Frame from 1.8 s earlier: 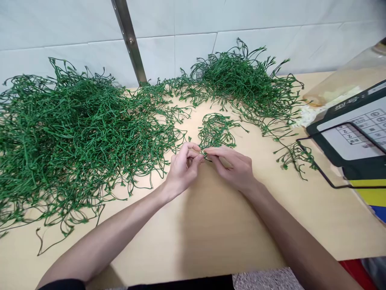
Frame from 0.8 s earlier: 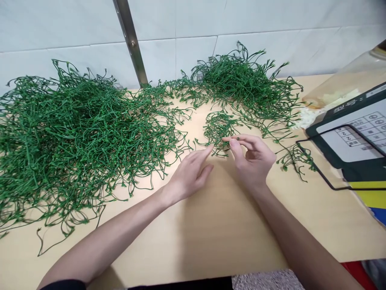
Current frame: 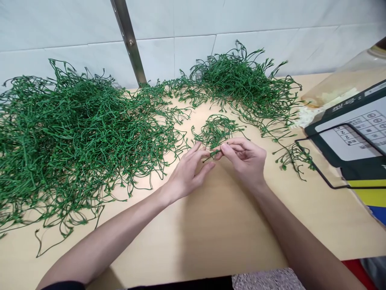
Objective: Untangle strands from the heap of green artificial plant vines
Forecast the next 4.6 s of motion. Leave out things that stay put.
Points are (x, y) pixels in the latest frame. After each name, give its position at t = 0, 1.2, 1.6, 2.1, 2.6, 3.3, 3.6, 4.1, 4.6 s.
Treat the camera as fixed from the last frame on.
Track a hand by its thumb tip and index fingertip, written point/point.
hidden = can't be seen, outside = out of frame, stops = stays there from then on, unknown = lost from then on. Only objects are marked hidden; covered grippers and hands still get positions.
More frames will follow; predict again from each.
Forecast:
left hand: (212, 164)/(213, 160) (214, 165)/(206, 155) (212, 164)/(203, 159) (198, 152)/(200, 153) (210, 163)/(204, 156) (210, 163)/(205, 157) (202, 156)/(204, 156) (203, 160)/(207, 156) (205, 156)/(206, 152)
right hand: (221, 146)/(222, 147) (210, 159)/(206, 153) (209, 157)/(207, 157) (210, 155)/(209, 158) (211, 159)/(207, 157) (208, 157)/(210, 159) (211, 158)/(210, 158) (207, 158)/(212, 159) (208, 158)/(210, 159)

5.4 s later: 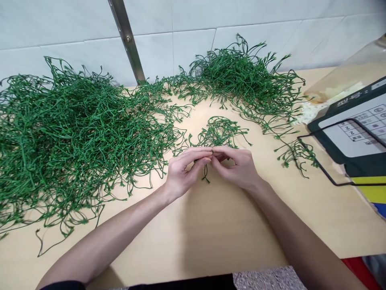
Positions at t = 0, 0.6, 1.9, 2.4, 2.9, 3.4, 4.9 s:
left hand: (208, 159)/(214, 158) (198, 154)/(194, 132) (200, 155)/(200, 154) (200, 153)/(196, 154) (203, 152)/(193, 151) (201, 151)/(192, 140) (201, 155)/(204, 155)

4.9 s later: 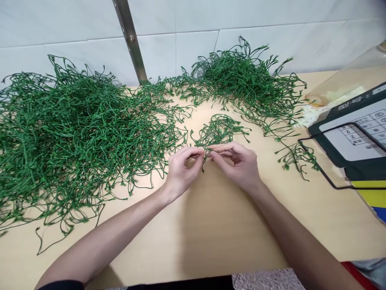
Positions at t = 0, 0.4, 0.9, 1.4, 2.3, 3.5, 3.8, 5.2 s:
left hand: (203, 156)/(206, 155) (205, 158)/(205, 153) (202, 156)/(206, 149) (203, 157)/(209, 155) (208, 153)/(201, 149) (200, 158)/(198, 157) (201, 158)/(199, 159) (211, 161)/(206, 147)

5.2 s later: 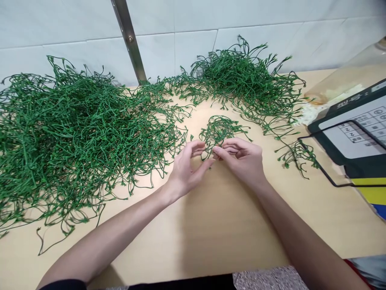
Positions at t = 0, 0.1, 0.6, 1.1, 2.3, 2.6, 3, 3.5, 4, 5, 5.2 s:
small tangle of green artificial vines: (219, 134) (219, 134) (215, 133) (215, 138) (214, 136) (213, 135) (213, 136) (213, 137) (213, 137) (230, 124) (229, 126)
left hand: (211, 160)/(206, 146) (209, 159)/(207, 149) (199, 152)/(202, 150) (197, 150)/(201, 149) (207, 157)/(202, 149) (211, 159)/(201, 147) (208, 157)/(197, 149) (209, 160)/(207, 147) (206, 157)/(197, 140) (194, 151)/(192, 130) (208, 166)/(223, 154)
right hand: (212, 150)/(219, 149) (211, 151)/(218, 149) (213, 151)/(215, 152) (210, 154)/(214, 161) (209, 157)/(207, 159) (209, 157)/(205, 156) (209, 156)/(206, 157) (211, 156)/(211, 159) (212, 155)/(212, 160) (246, 128)/(243, 132) (251, 128)/(247, 131)

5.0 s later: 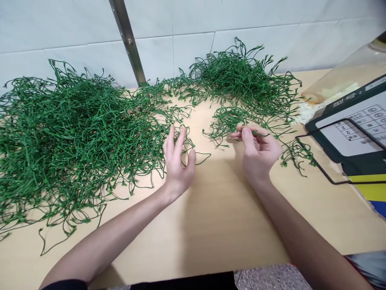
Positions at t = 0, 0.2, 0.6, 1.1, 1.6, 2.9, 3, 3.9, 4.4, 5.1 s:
small tangle of green artificial vines: (228, 124) (227, 125) (225, 128) (221, 133) (216, 136) (218, 133) (217, 133) (217, 132) (215, 131) (204, 134)
left hand: (194, 151)/(191, 130) (208, 165)/(222, 153) (201, 159)/(203, 145) (203, 161)/(211, 140) (202, 153)/(206, 152) (198, 150)/(200, 150) (199, 151)/(203, 151) (192, 151)/(194, 144) (209, 161)/(212, 148) (203, 148)/(193, 151)
right hand: (243, 127)/(241, 131) (249, 127)/(245, 130) (249, 127)/(245, 131) (241, 131)/(237, 134) (218, 142)/(228, 135) (211, 174)/(206, 150) (211, 158)/(207, 147) (209, 156)/(219, 153) (209, 157)/(217, 155) (211, 158)/(227, 168)

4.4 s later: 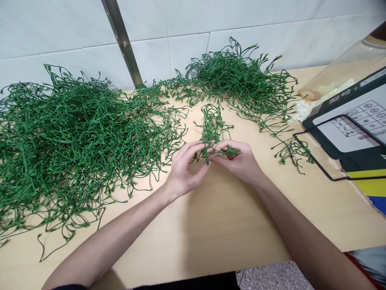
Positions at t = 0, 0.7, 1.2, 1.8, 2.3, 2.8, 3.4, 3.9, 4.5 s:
small tangle of green artificial vines: (212, 131) (201, 134) (203, 136) (198, 134) (198, 134) (197, 135) (199, 133) (194, 134) (192, 133)
left hand: (207, 161)/(209, 148) (200, 148)/(190, 152) (205, 154)/(198, 152) (204, 154)/(189, 157) (201, 158)/(189, 158) (199, 158)/(194, 155) (202, 156)/(201, 154) (200, 155)/(205, 155) (203, 157)/(205, 154)
right hand: (207, 158)/(214, 156) (208, 159)/(225, 168) (210, 149)/(218, 146) (206, 167)/(206, 158) (205, 165)/(203, 163) (206, 166)/(205, 164) (205, 163)/(205, 162) (205, 163)/(211, 144) (208, 155)/(215, 149)

